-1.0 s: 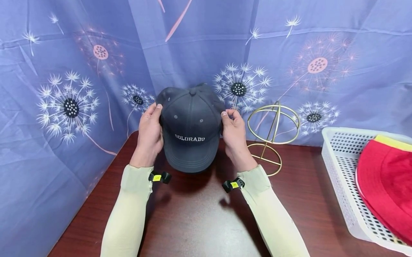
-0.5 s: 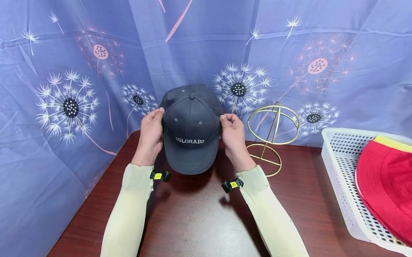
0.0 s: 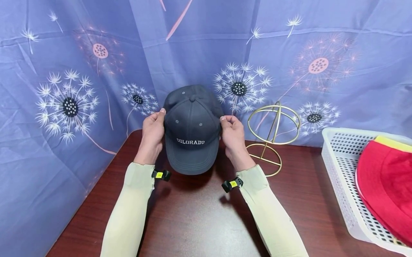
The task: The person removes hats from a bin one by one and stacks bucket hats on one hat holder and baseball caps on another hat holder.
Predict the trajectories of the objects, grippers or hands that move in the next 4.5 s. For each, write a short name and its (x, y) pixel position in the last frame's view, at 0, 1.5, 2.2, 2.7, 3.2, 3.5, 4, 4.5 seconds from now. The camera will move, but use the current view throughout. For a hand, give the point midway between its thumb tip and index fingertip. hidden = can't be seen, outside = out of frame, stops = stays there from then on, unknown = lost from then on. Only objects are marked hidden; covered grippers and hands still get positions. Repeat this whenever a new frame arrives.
left hand: (169, 112) (170, 116) (168, 115) (167, 115) (164, 114) (163, 112) (160, 106) (168, 106)

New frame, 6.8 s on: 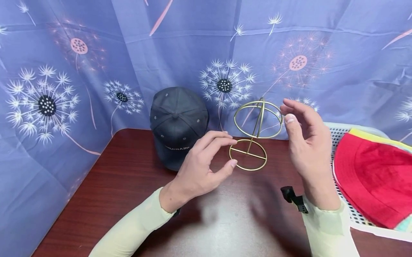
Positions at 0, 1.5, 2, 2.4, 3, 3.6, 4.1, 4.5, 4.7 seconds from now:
red bucket hat: (375, 176) (375, 176) (375, 176) (375, 176) (375, 176) (375, 176) (375, 176) (375, 176) (387, 177)
left hand: (237, 152) (282, 187) (296, 195) (303, 200) (320, 206) (339, 215) (351, 217) (348, 217) (347, 216)
right hand: (288, 109) (351, 110) (367, 114) (377, 120) (390, 127) (411, 131) outside (411, 149) outside

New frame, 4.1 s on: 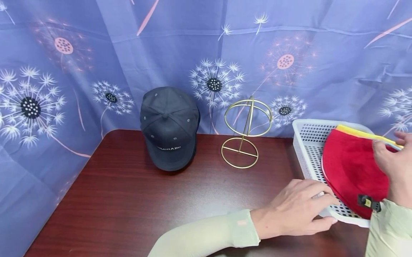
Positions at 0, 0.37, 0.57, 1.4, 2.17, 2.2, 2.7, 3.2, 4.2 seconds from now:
red bucket hat: (357, 169) (357, 169) (358, 171) (355, 166) (356, 160) (357, 160) (369, 152) hidden hidden
right hand: (394, 139) (392, 144) (395, 149) (389, 155) (389, 145) (390, 145) (398, 140) (403, 133) outside

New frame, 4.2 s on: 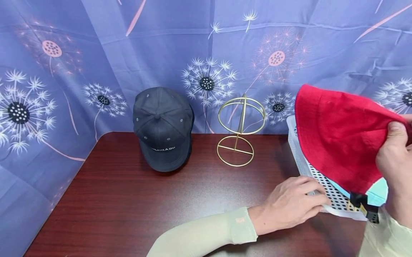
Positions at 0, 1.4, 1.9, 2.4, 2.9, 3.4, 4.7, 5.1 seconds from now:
red bucket hat: (345, 134) (328, 130) (321, 128) (308, 120) (294, 120) (277, 123) (253, 130) (242, 127)
left hand: (328, 205) (281, 172) (265, 151) (253, 138) (253, 142) (247, 139) (238, 144) (239, 148)
right hand: (401, 118) (379, 115) (382, 114) (367, 108) (348, 110) (326, 109) (298, 125) (245, 161)

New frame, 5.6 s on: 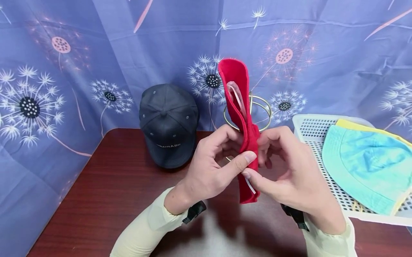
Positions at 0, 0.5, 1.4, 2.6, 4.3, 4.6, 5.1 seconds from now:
red bucket hat: (246, 128) (249, 127) (263, 114) (275, 113) (266, 106) (267, 106) (272, 99)
left hand: (253, 152) (255, 152) (231, 134) (191, 102) (189, 123) (193, 118) (208, 114)
right hand: (253, 160) (261, 152) (292, 130) (363, 109) (325, 108) (320, 108) (326, 108)

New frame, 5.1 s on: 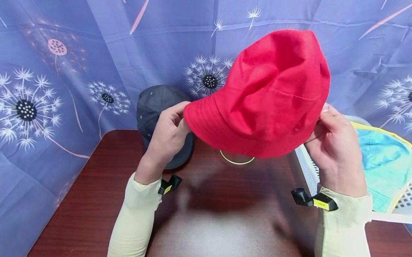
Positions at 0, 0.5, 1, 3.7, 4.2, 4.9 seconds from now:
red bucket hat: (267, 99) (263, 101) (254, 103) (245, 118) (244, 121) (242, 125)
left hand: (204, 114) (197, 98) (201, 97) (216, 118) (216, 121) (215, 126)
right hand: (321, 107) (316, 107) (305, 102) (280, 114) (276, 118) (274, 122)

